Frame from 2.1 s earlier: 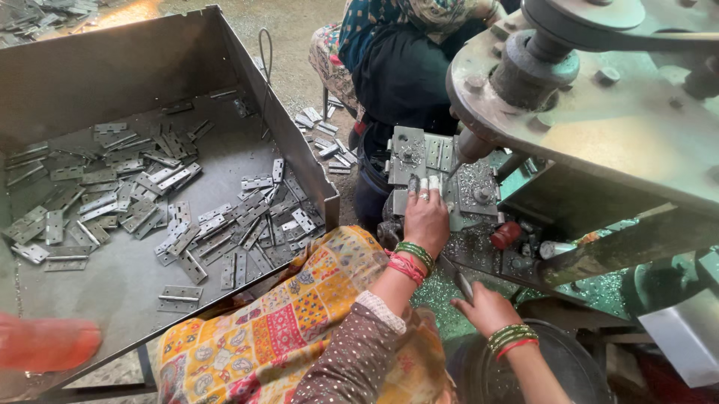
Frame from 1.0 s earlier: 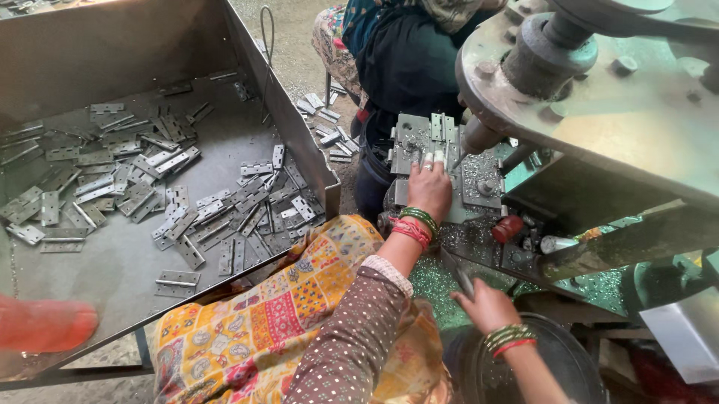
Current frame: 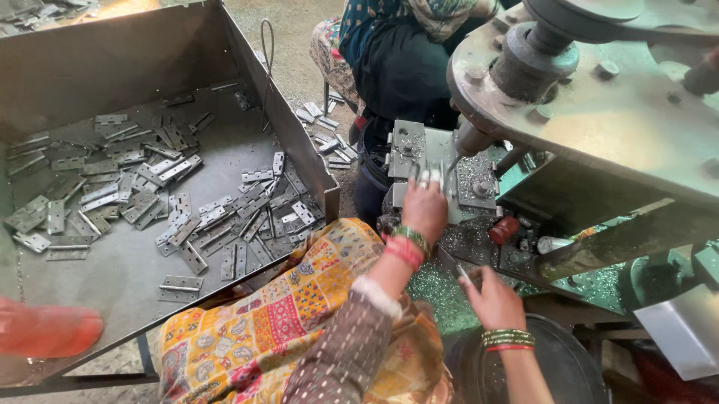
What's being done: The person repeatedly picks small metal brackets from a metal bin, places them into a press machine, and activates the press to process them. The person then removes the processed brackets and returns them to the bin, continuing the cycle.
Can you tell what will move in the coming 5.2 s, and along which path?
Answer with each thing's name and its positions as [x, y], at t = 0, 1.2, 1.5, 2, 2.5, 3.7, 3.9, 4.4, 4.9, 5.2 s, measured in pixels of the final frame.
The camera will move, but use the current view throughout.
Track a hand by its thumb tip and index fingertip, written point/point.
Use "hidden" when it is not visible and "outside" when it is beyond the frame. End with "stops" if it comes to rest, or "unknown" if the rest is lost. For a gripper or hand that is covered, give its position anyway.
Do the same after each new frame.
metal press lever handle: [464, 275] [470, 280] [454, 297] [454, 296] [455, 294] [475, 281] [473, 282] [465, 280] [466, 278] [455, 293]
small steel hinge: hidden [444, 192] [436, 178] [436, 165] [440, 154] [444, 158] [444, 158] [444, 158] [444, 158] [443, 147]
small steel hinge: hidden hidden hidden hidden hidden [255, 222] [296, 202] [438, 198] [437, 183] [436, 178]
left hand: [439, 204]/[436, 202] [453, 214]/[444, 198] [444, 198]/[441, 184] [444, 188]/[440, 177] [444, 188]/[441, 178] [275, 227]/[272, 222] [307, 209]/[301, 199] [449, 224]/[446, 199] [441, 206]/[439, 190] [441, 201]/[439, 187]
right hand: [465, 283]/[475, 282] [460, 289]/[474, 278] [448, 307]/[462, 306] [445, 308]/[459, 305] [450, 306]/[463, 302] [458, 292]/[474, 283] [461, 294]/[477, 282] [452, 295]/[471, 284] [452, 293]/[476, 289] [449, 306]/[466, 300]

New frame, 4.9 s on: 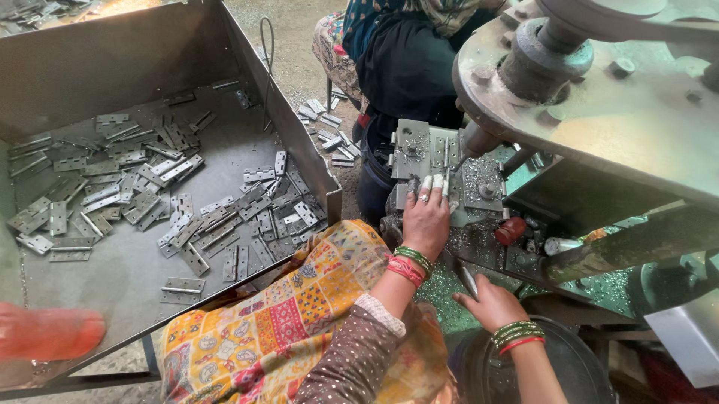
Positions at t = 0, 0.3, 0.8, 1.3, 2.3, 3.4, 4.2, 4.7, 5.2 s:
metal press lever handle: [469, 279] [458, 295] [461, 294] [463, 289] [469, 278] [457, 298] [461, 295] [475, 280] [473, 276]
small steel hinge: [445, 151] [444, 147] [442, 138] [444, 127] hidden hidden hidden hidden hidden
small steel hinge: [438, 184] [438, 179] [436, 169] [438, 159] hidden hidden hidden hidden hidden
small steel hinge: hidden hidden hidden hidden [445, 185] [439, 179] [443, 158] stops
left hand: [443, 207]/[440, 191] [442, 202]/[440, 188] [443, 188]/[440, 178] [445, 184]/[443, 175] [454, 201]/[454, 187] [443, 208]/[442, 195] [444, 187]/[440, 181] [319, 218]/[301, 204] [241, 245]/[228, 239]
right hand: [455, 295]/[479, 291] [452, 308]/[469, 301] [454, 308]/[469, 312] [456, 306]/[473, 310] [464, 287]/[483, 266] [448, 314]/[462, 300] [452, 308]/[470, 312] [467, 297]/[484, 294] [464, 290]/[481, 291]

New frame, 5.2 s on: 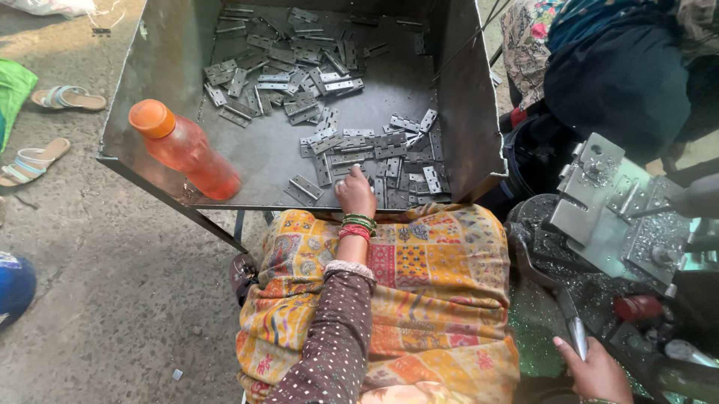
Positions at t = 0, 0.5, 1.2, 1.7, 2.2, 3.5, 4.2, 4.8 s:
metal press lever handle: [576, 332] [576, 340] [578, 337] [556, 344] [560, 343] [577, 340] [546, 340] [556, 340]
small steel hinge: [627, 200] [627, 200] [627, 200] [640, 191] [643, 179] hidden hidden hidden
small steel hinge: [353, 175] [465, 167] [604, 240] [614, 219] [617, 208] hidden hidden hidden
small steel hinge: hidden hidden hidden hidden hidden [622, 233] [616, 219] [622, 206]
left hand: [364, 183]/[358, 172] [485, 184]/[468, 158] [607, 266]/[608, 247] [608, 242]/[609, 232] [610, 237]/[610, 227] [618, 253]/[621, 223] [606, 248]/[608, 230] [604, 236]/[605, 223]
right hand: [559, 341]/[576, 352] [556, 344]/[575, 359] [558, 343]/[585, 358] [540, 351]/[560, 359] [544, 350]/[566, 365] [559, 344]/[584, 351] [529, 352]/[549, 353] [537, 349]/[558, 360]

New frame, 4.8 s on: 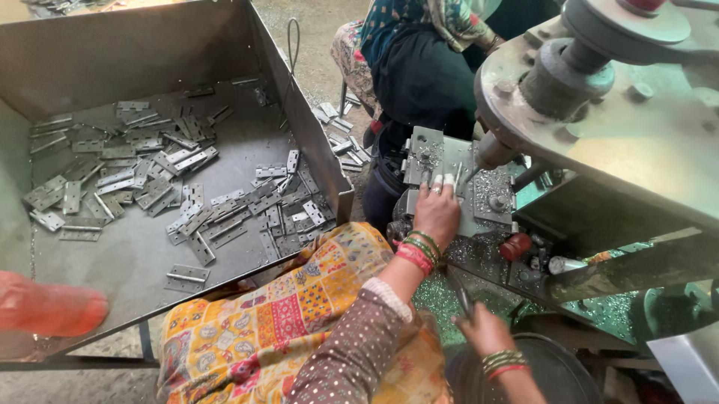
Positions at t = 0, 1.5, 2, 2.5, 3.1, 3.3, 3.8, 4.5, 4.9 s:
metal press lever handle: [465, 301] [478, 290] [474, 290] [474, 293] [472, 294] [462, 306] [457, 308] [464, 303] [469, 303]
small steel hinge: [452, 175] [459, 164] [459, 164] [459, 164] [459, 164] [459, 164] [458, 159] [454, 150] [461, 137]
small steel hinge: hidden [247, 205] [285, 225] [458, 199] [450, 190] [449, 190] [450, 188] [447, 180] [453, 167]
left hand: [451, 203]/[449, 192] [267, 208]/[255, 201] [291, 227]/[281, 222] [475, 233]/[459, 200] [454, 213]/[452, 200] [455, 214]/[454, 201] [458, 211]/[457, 201] [451, 203]/[451, 194] [457, 192]/[456, 187]
right hand: [454, 316]/[473, 317] [468, 305]/[486, 302] [463, 304]/[484, 305] [462, 306]/[482, 307] [459, 308]/[481, 311] [455, 317]/[469, 317] [453, 320]/[467, 319] [455, 317]/[472, 318] [456, 314]/[473, 319]

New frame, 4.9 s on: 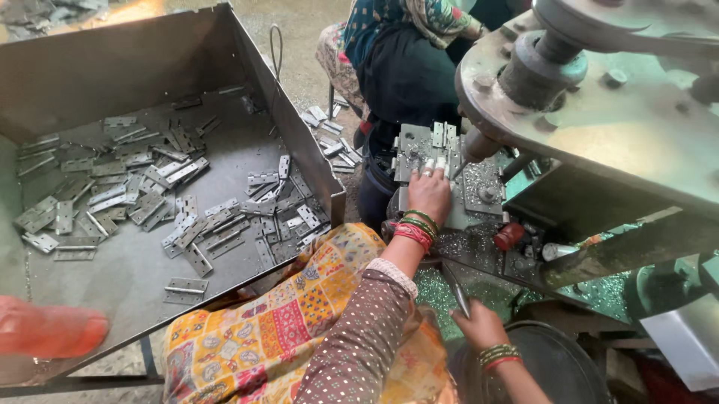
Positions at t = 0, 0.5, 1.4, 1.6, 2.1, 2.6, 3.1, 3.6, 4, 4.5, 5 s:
metal press lever handle: [461, 299] [454, 298] [475, 290] [474, 287] [455, 300] [456, 298] [451, 302] [459, 297] stops
small steel hinge: hidden hidden [451, 197] [449, 202] [441, 187] [442, 170] [437, 173] [443, 167] stops
small steel hinge: hidden hidden hidden hidden hidden hidden hidden [246, 207] [241, 215] [310, 191] [425, 199]
left hand: [443, 189]/[442, 184] [442, 188]/[441, 187] [447, 215]/[446, 192] [448, 229]/[442, 209] [444, 213]/[442, 199] [443, 203]/[440, 194] [440, 206]/[441, 204] [256, 207]/[255, 187] [249, 224]/[247, 216] [315, 200]/[304, 193] [436, 226]/[431, 204]
right hand: [449, 310]/[466, 314] [446, 312]/[461, 306] [456, 297]/[477, 293] [454, 299]/[477, 295] [443, 319]/[458, 316] [444, 316]/[457, 313] [448, 319]/[460, 318] [453, 305]/[470, 300] [454, 303]/[474, 302] [453, 301]/[469, 295] [450, 307]/[471, 308]

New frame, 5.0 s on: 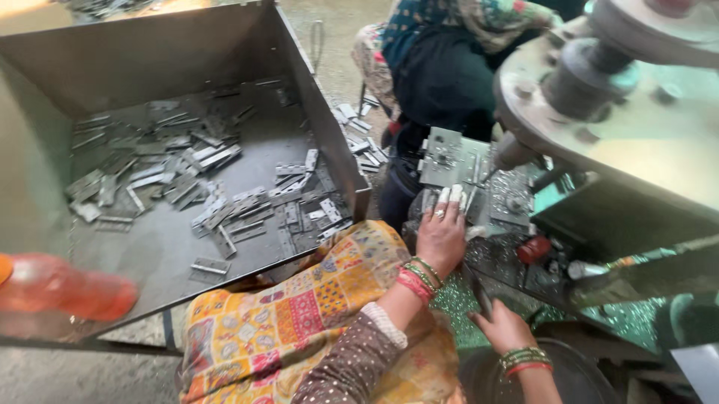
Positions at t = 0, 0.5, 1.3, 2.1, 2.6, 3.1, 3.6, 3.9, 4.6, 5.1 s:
metal press lever handle: [484, 301] [477, 308] [482, 303] [488, 299] [488, 297] [502, 298] [521, 293] [521, 293] [521, 293] [493, 273]
small steel hinge: [454, 202] [463, 191] [482, 171] stops
left hand: [463, 231]/[460, 207] [470, 213]/[466, 204] [455, 203]/[454, 194] [460, 209]/[460, 194] [464, 212]/[460, 197] [472, 246]/[476, 226] [458, 268]/[466, 248] [456, 269]/[461, 249] [475, 293]/[485, 258] [417, 96]/[398, 83]
right hand: [470, 315]/[491, 318] [464, 319]/[482, 317] [471, 318]/[490, 321] [469, 312]/[493, 320] [472, 312]/[494, 318] [483, 299]/[487, 298] [516, 232]/[518, 228] [517, 237]/[518, 229] [479, 303]/[491, 280] [487, 283]/[501, 271]

